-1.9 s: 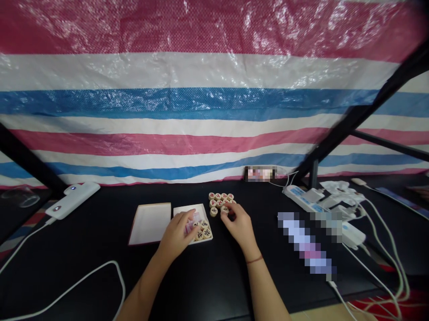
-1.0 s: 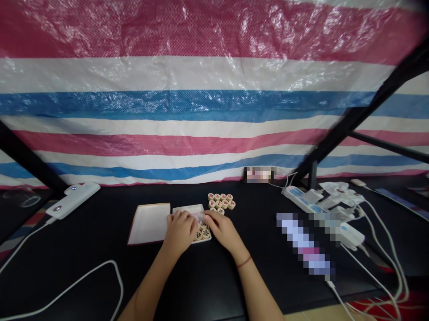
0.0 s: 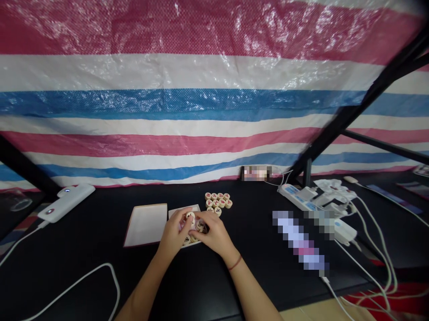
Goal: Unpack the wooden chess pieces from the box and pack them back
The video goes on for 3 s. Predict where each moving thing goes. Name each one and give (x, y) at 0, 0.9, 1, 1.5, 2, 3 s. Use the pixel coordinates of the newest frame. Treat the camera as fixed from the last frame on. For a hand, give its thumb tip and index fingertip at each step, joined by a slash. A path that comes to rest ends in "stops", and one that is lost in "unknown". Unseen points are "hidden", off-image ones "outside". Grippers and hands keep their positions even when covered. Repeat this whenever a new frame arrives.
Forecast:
round wooden chess piece: (190, 218) (220, 213) (223, 212) stops
round wooden chess piece: hidden (193, 221) (196, 222) (228, 209) (228, 209) hidden
left hand: (191, 217)/(193, 211) (193, 224)/(194, 216) (194, 226)/(196, 219) (196, 226)/(199, 220) (192, 220)/(197, 218) (198, 216)/(197, 216)
right hand: (193, 227)/(191, 216) (213, 215)/(212, 210) (200, 224)/(199, 216) (225, 214)/(225, 209) (223, 212)/(221, 208) (199, 223)/(196, 215)

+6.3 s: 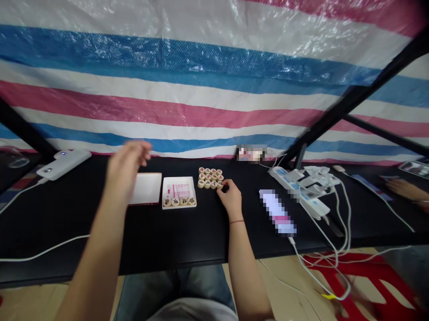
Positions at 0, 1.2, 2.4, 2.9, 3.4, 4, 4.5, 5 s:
round wooden chess piece: hidden hidden (173, 203) (197, 190) (201, 190) (201, 190) (201, 190) hidden
round wooden chess piece: hidden hidden hidden hidden (167, 202) (182, 198) (202, 189) (202, 188)
right hand: (221, 188)/(222, 186) (220, 189)/(221, 184) (174, 209)/(171, 198) (196, 193)/(193, 190) (206, 194)/(200, 190) (184, 204)/(184, 196) (204, 192)/(202, 189) (194, 194)/(191, 192)

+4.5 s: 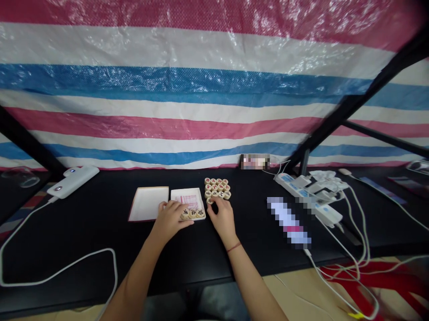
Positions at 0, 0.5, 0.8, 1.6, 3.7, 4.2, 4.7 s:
round wooden chess piece: (185, 213) (185, 214) (184, 216) (215, 200) stops
left hand: (191, 220)/(189, 208) (189, 217)/(186, 213) (187, 214)/(191, 213) (186, 205)/(190, 203) unknown
right hand: (212, 204)/(210, 201) (203, 206)/(199, 205) (201, 206)/(197, 208) (211, 204)/(211, 197) (219, 206)/(217, 203) (218, 203)/(219, 201) (203, 213)/(197, 209)

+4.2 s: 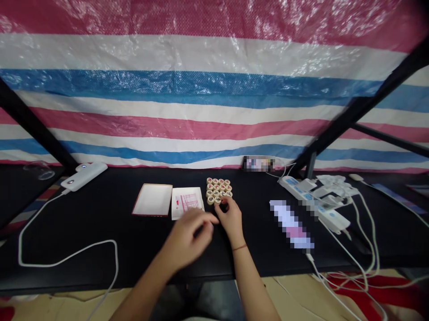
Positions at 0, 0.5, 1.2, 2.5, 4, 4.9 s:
round wooden chess piece: hidden hidden (193, 211) (225, 203) (225, 203) hidden
round wooden chess piece: (200, 211) (200, 211) (200, 211) (201, 213) (225, 200) (226, 199)
left hand: (204, 223)/(211, 220) (194, 212)/(197, 208) (195, 211)/(199, 206) (198, 214)/(202, 210) (198, 215)/(202, 211) (197, 208)/(197, 204)
right hand: (219, 202)/(220, 200) (203, 211)/(197, 207) (200, 216)/(198, 204) (198, 216)/(198, 211) (210, 217)/(200, 210) (225, 202)/(226, 199)

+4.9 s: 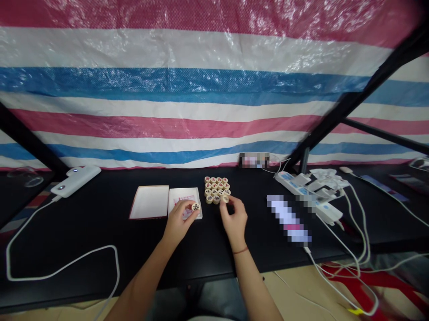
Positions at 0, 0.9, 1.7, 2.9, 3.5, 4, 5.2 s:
white box tray: (185, 203) (185, 203) (185, 203) (185, 203) (183, 203) (185, 204) (185, 188)
folded pink and white chessboard sheet: (186, 202) (186, 202) (186, 202) (186, 202) (183, 205) (219, 214) (224, 217)
round wooden chess piece: (195, 207) (199, 210) (228, 200) stops
left hand: (196, 209)/(195, 205) (198, 214)/(202, 204) (195, 214)/(196, 210) (180, 207)/(181, 207) (184, 214)/(185, 216) (184, 213)/(186, 216) (176, 200)/(173, 194)
right hand: (224, 201)/(225, 198) (211, 210)/(210, 204) (228, 202)/(230, 198) (224, 199)/(220, 193) (187, 201)/(186, 199) (224, 209)/(221, 203) (190, 203)/(187, 201)

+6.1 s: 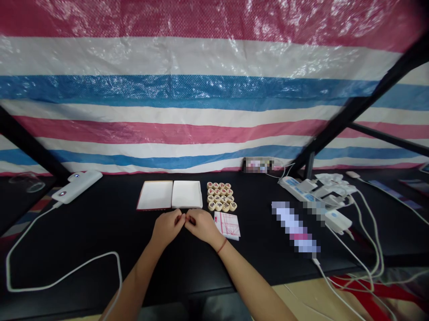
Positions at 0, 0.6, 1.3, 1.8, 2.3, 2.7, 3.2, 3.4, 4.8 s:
white box tray: (187, 194) (187, 194) (187, 194) (187, 194) (187, 194) (187, 194) (190, 207) (190, 206) (192, 214)
folded pink and white chessboard sheet: (227, 225) (227, 225) (227, 225) (227, 225) (227, 225) (225, 223) (226, 232) (226, 222) (192, 214)
left hand: (182, 215)/(178, 224) (182, 215)/(178, 224) (182, 215)/(178, 223) (182, 215)/(178, 223) (182, 214)/(178, 223) (179, 209)/(183, 202) (186, 216)/(187, 213) (176, 210)/(178, 204) (176, 220)/(179, 219)
right hand: (187, 219)/(190, 224) (187, 219)/(191, 225) (187, 219)/(190, 225) (187, 219)/(191, 224) (187, 219)/(190, 225) (217, 230)/(213, 225) (229, 240)/(225, 240) (231, 232)/(225, 227) (205, 187)/(207, 183)

